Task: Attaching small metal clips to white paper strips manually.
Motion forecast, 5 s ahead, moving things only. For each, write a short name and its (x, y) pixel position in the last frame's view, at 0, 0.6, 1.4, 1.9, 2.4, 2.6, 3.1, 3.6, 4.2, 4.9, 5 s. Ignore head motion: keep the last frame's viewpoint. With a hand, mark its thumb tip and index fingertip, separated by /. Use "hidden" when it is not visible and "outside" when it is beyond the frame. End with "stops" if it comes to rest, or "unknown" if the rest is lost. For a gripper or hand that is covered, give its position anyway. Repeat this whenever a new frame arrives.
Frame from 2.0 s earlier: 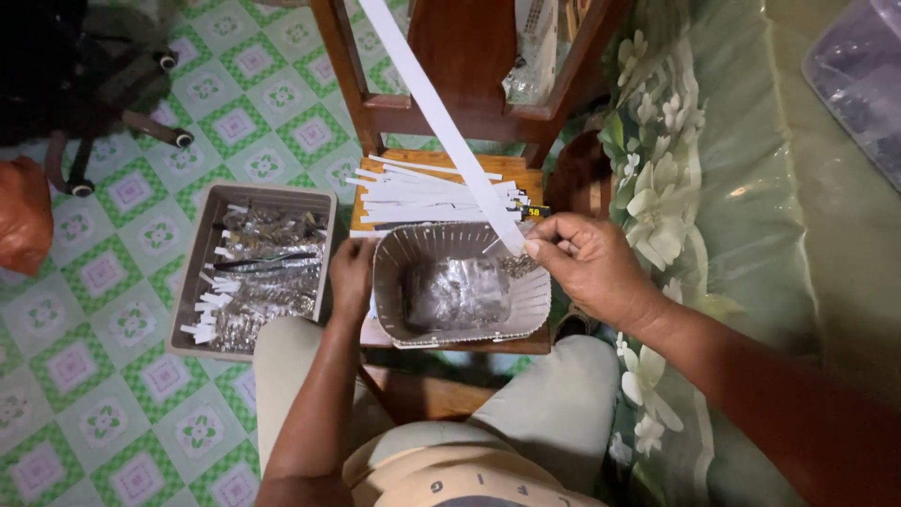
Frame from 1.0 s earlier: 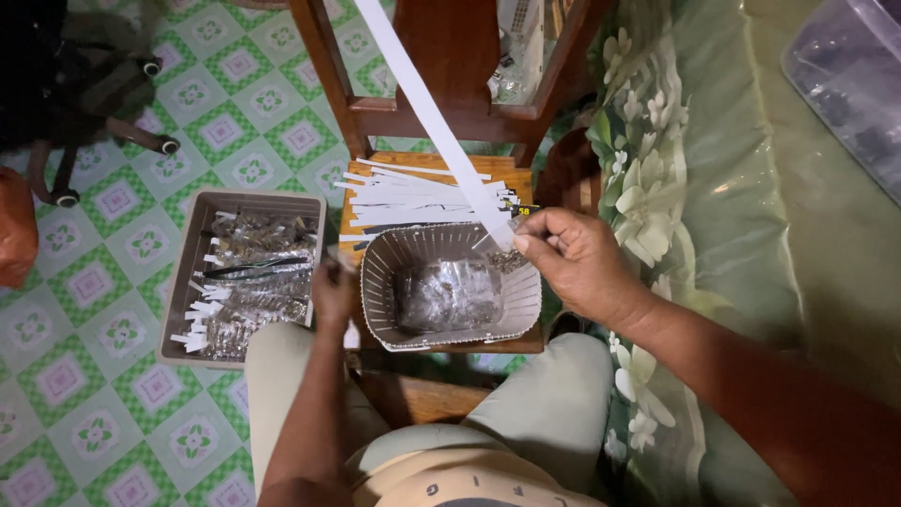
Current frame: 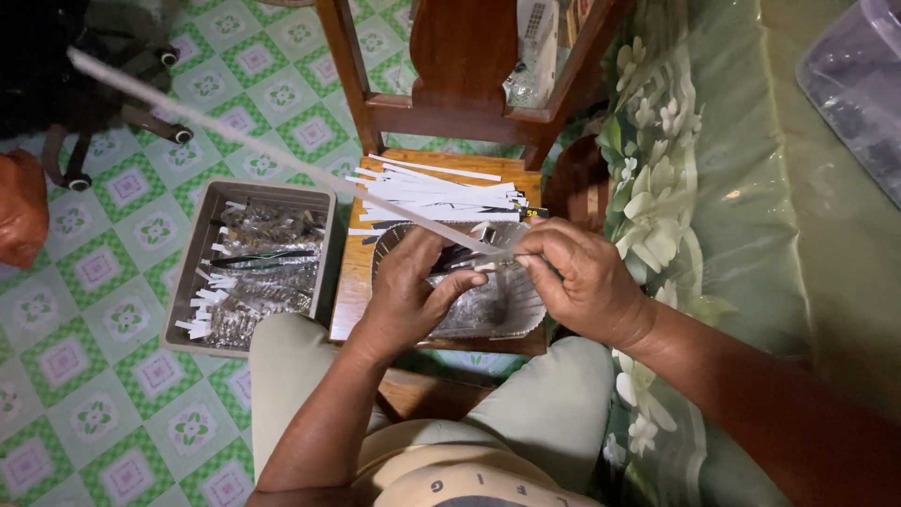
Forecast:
long white paper strip: (289, 161) (280, 171) (299, 168) (329, 150) (354, 137) (414, 117) (502, 103) (529, 87) (586, 22) (601, 21) (578, 33)
small stapler: (472, 261) (474, 261) (483, 269) (483, 270) (480, 259) (448, 238) (356, 254) hidden hidden hidden hidden
small clear packet of metal clips: (507, 242) (508, 246) (529, 272) (528, 271) (525, 252) (519, 258) (532, 223) (529, 223) (545, 194) (556, 190) (552, 198)
left hand: (483, 278)/(468, 235) (493, 276)/(478, 243) (503, 284)/(485, 257) (503, 286)/(484, 265) (490, 277)/(472, 253) (458, 253)/(441, 229) (370, 258)/(358, 263) (376, 294)/(367, 289) (362, 293)/(349, 277) (387, 280)/(396, 266) (434, 288)/(443, 269)
right hand: (524, 254)/(517, 254) (521, 257)/(514, 258) (505, 284)/(499, 243) (502, 283)/(499, 256) (525, 256)/(507, 220) (528, 248)/(515, 223) (542, 216)/(538, 197) (544, 213)/(541, 193) (563, 189)/(566, 177) stops

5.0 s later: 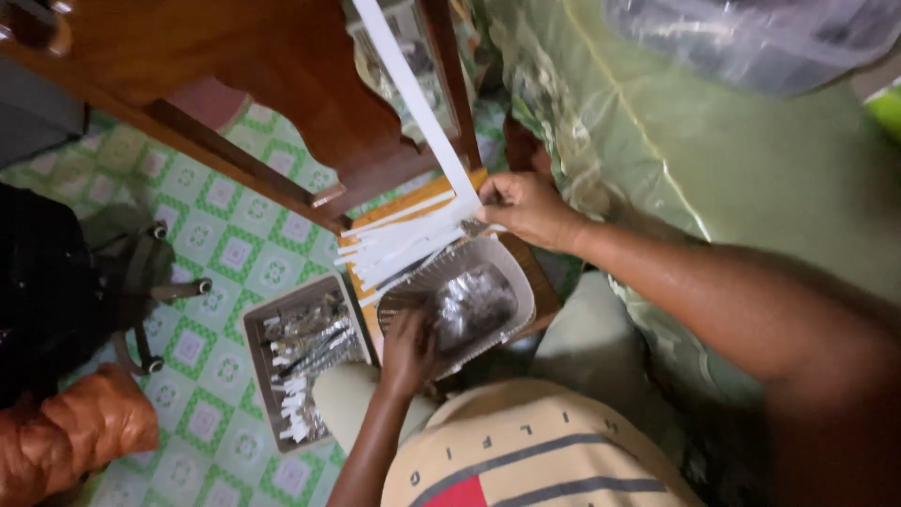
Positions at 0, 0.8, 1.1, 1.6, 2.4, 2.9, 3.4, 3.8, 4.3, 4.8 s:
long white paper strip: (417, 101) (403, 147) (402, 152) (424, 165) (371, 171) (353, 190) (355, 194) (363, 182) stops
small clear packet of metal clips: (473, 227) (470, 235) (467, 239) (479, 250) (480, 272) (481, 285) (480, 282) hidden hidden hidden
left hand: (435, 330)/(433, 312) (484, 350)/(481, 351) (477, 347)/(475, 356) (484, 351)/(478, 351) (498, 369)/(485, 351) (492, 300)/(485, 304) (495, 293)/(484, 304) (470, 310)/(461, 307) (463, 317)/(460, 313) (462, 303)/(451, 289)
right hand: (478, 213)/(477, 199) (476, 223)/(471, 213) (475, 230)/(471, 218) (488, 236)/(483, 223) (490, 268)/(485, 257) (494, 277)/(490, 268) (496, 274)/(489, 265) stops

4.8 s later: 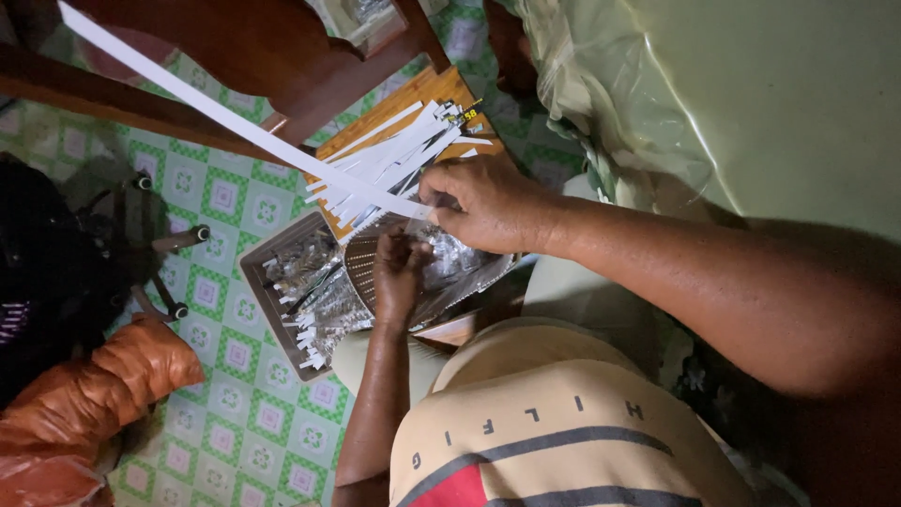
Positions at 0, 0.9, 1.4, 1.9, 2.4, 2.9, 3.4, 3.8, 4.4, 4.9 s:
long white paper strip: (239, 124) (258, 125) (281, 68) (323, 63) (304, 60) (331, 72) (325, 86) (319, 96) (325, 98) (298, 90)
beige perforated plastic basket: (427, 268) (430, 267) (386, 265) (233, 243) (160, 246) (393, 250) (432, 238) (436, 239) (428, 255) (428, 255)
small clear packet of metal clips: (422, 249) hidden hidden (157, 320) (71, 349) hidden hidden hidden (382, 270) (371, 252)
left hand: (426, 246)/(412, 231) (394, 281)/(390, 283) (337, 295)/(335, 296) (151, 317)/(159, 328) (48, 347)/(65, 336) (338, 298)/(340, 287) (392, 273)/(388, 273) (394, 273)/(390, 271) (383, 265)/(379, 259) (388, 256)/(376, 245)
right hand: (436, 215)/(435, 209) (439, 207)/(439, 203) (436, 177)/(431, 171) (438, 169)/(435, 153) (432, 173)/(438, 164) (444, 171)/(439, 154) (441, 174)/(434, 163) (439, 180)/(433, 170) (442, 186)/(435, 173) (442, 195)/(435, 183)

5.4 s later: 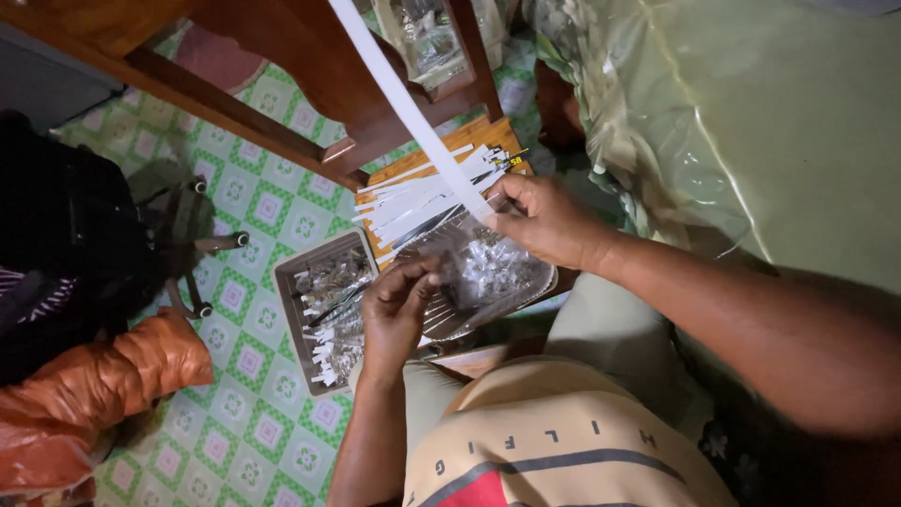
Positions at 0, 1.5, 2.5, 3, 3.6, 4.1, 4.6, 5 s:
long white paper strip: (401, 103) (366, 147) (340, 142) (340, 146) (337, 157) (348, 150) (347, 159) (358, 150)
small clear packet of metal clips: (435, 268) (472, 239) (478, 234) stops
left hand: (440, 278)/(436, 268) (466, 230)/(404, 184) (475, 228)/(405, 181) (478, 227)/(411, 180) (478, 229)/(415, 185) (474, 229)/(416, 185) (457, 235)/(407, 190) (361, 267)/(360, 273)
right hand: (491, 217)/(485, 204) (490, 223)/(464, 215) (480, 229)/(477, 217) (484, 229)/(479, 217) (484, 226)/(476, 214) (485, 223)/(478, 215) stops

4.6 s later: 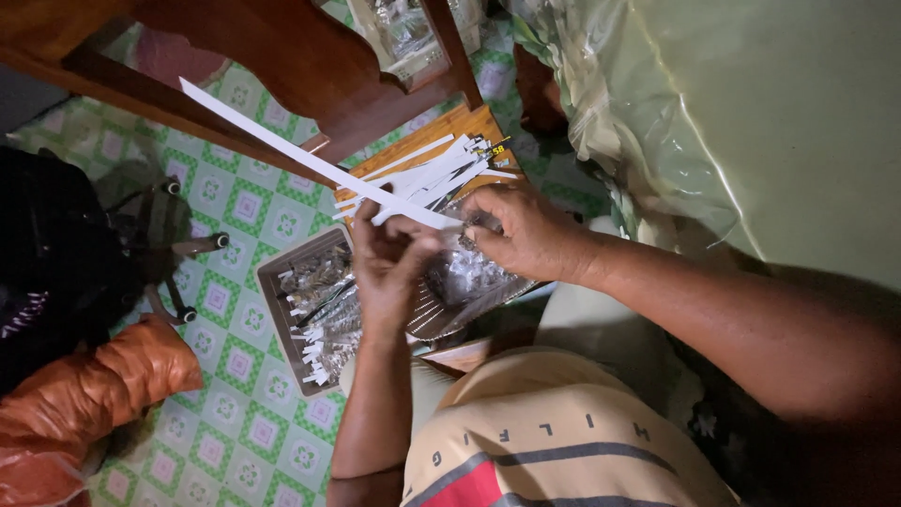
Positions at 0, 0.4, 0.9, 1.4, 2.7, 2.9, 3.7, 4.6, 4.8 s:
long white paper strip: (317, 163) (328, 153) (333, 154) (332, 152) (244, 255) (249, 237) (268, 276) (266, 256) (276, 244)
small stapler: hidden hidden hidden (358, 296) (415, 271) (411, 264) (425, 258) (429, 263) (431, 263)
small clear packet of metal clips: (460, 239) (465, 238) (469, 238) (467, 236) (440, 256) (441, 254) (447, 257) (453, 256) (455, 256)
left hand: (438, 238)/(383, 192) (343, 269)/(343, 275) (416, 298)/(409, 293) (364, 288)/(360, 295) (424, 284)/(403, 250) (426, 279)/(403, 246) (446, 273)/(428, 251) (449, 273)/(439, 257) (449, 274)/(441, 257)
right hand: (475, 233)/(464, 217) (473, 228)/(465, 212) (481, 230)/(472, 218) (481, 229)/(471, 213) (455, 250)/(444, 240) (454, 250)/(444, 239) (456, 255)/(451, 247) (445, 272)/(437, 239) (445, 269)/(437, 242)

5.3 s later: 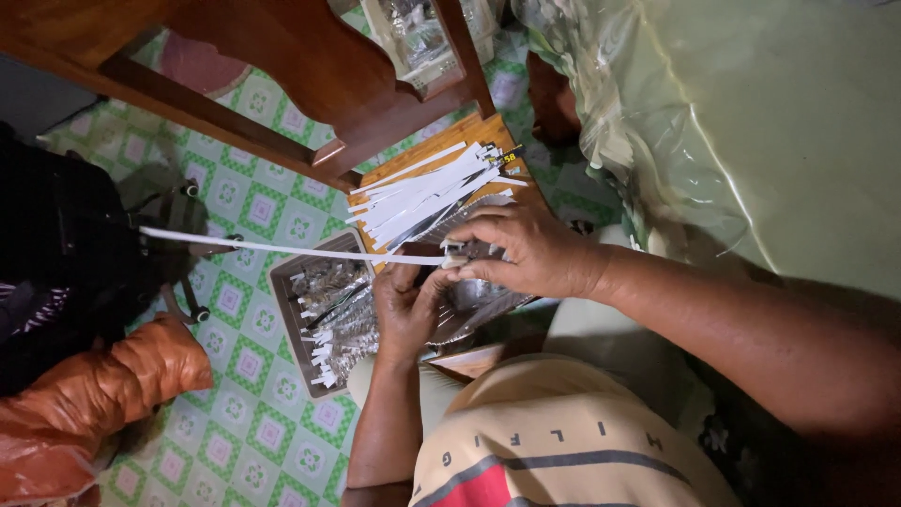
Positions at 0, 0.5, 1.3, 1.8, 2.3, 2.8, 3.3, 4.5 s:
long white paper strip: (296, 251) (324, 234) (355, 166) (363, 157) (370, 144) (380, 134) (384, 135) (386, 126)
small stapler: (442, 261) (440, 260) (389, 258) (372, 295) hidden hidden hidden hidden
small clear packet of metal clips: (466, 255) (464, 248) (472, 230) (484, 223) (484, 223) (482, 219) stops
left hand: (459, 273)/(449, 250) (463, 271)/(446, 248) (409, 273)/(394, 257) (387, 292)/(382, 299) (419, 305)/(416, 308) (374, 285)/(371, 290) (473, 267)/(471, 265) (461, 273)/(456, 273)
right hand: (459, 269)/(447, 241) (474, 252)/(437, 212) (474, 229)/(463, 203) (478, 232)/(467, 208) (475, 228)/(467, 206) (476, 221)/(470, 198) (482, 221)/(477, 205) (479, 223)/(476, 208)

